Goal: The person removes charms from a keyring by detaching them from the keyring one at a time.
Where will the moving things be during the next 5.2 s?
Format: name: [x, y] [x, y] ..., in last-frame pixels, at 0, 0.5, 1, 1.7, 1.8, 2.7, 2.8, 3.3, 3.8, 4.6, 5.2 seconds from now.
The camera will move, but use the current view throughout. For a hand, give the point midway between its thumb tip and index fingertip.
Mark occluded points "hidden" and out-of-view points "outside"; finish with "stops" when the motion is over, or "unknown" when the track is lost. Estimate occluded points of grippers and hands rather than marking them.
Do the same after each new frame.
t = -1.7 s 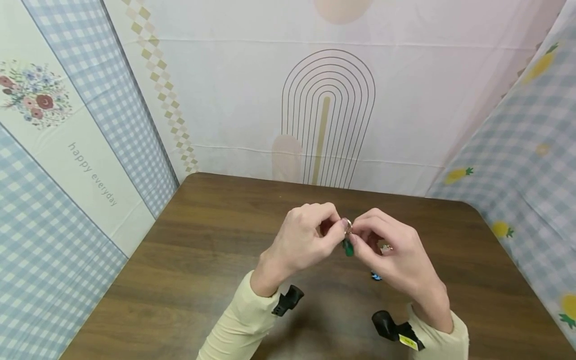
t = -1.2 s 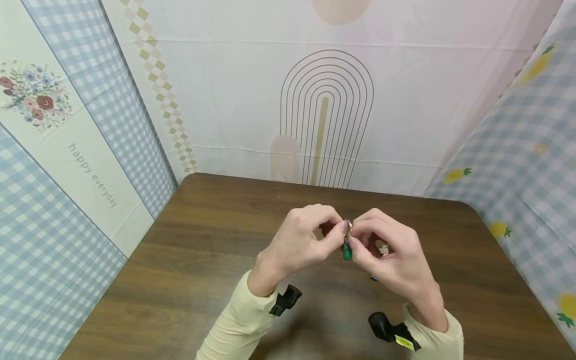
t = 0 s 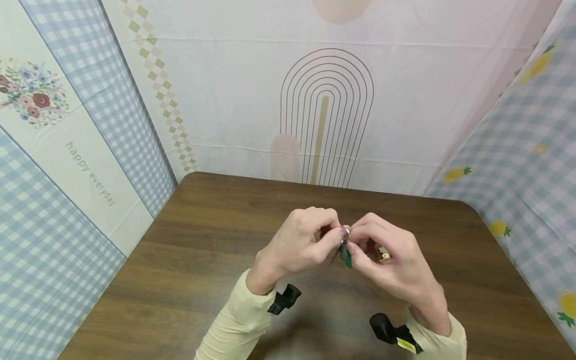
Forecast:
metal keyring with key: [344, 237] [345, 233] [346, 232] [344, 232] [346, 231] [350, 229] [349, 230] [349, 226] [352, 221] stops
green charm: [347, 257] [346, 251] [347, 252] [345, 251] [347, 250] [353, 247] [352, 248] [351, 246] [354, 242] stops
left hand: [339, 236] [344, 231] [346, 230] [341, 229] [343, 227] [348, 220] [348, 222] [348, 219] [348, 217] stops
right hand: [353, 247] [353, 243] [356, 242] [354, 242] [356, 241] [362, 236] [361, 238] [360, 236] [363, 231] stops

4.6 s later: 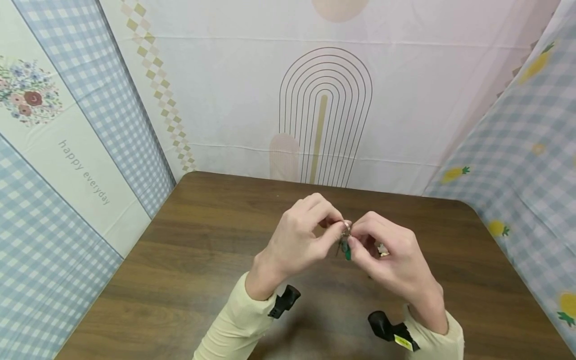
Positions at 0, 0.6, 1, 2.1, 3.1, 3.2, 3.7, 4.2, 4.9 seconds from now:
metal keyring with key: [345, 231] [345, 230] [347, 229] [350, 226] [347, 224] [346, 223] [345, 226] [330, 231] [295, 237]
green charm: [347, 252] [346, 252] [349, 250] [352, 248] [350, 249] [350, 249] [352, 244] [359, 246] [358, 258]
left hand: [343, 224] [342, 224] [345, 223] [345, 223] [340, 222] [340, 221] [344, 221] [331, 226] [299, 232]
right hand: [355, 242] [354, 243] [357, 240] [361, 238] [359, 239] [359, 240] [360, 237] [365, 239] [360, 253]

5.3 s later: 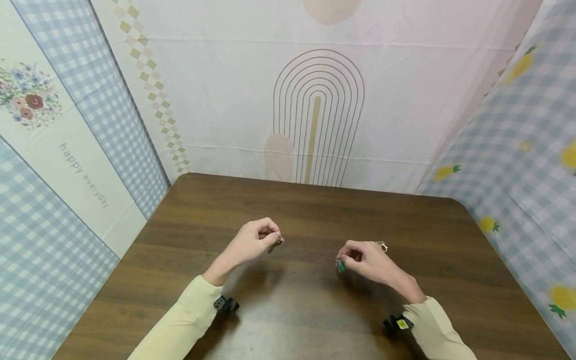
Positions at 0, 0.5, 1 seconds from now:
metal keyring with key: [276, 242] [261, 246] [255, 249]
left hand: [282, 235] [267, 237] [258, 239]

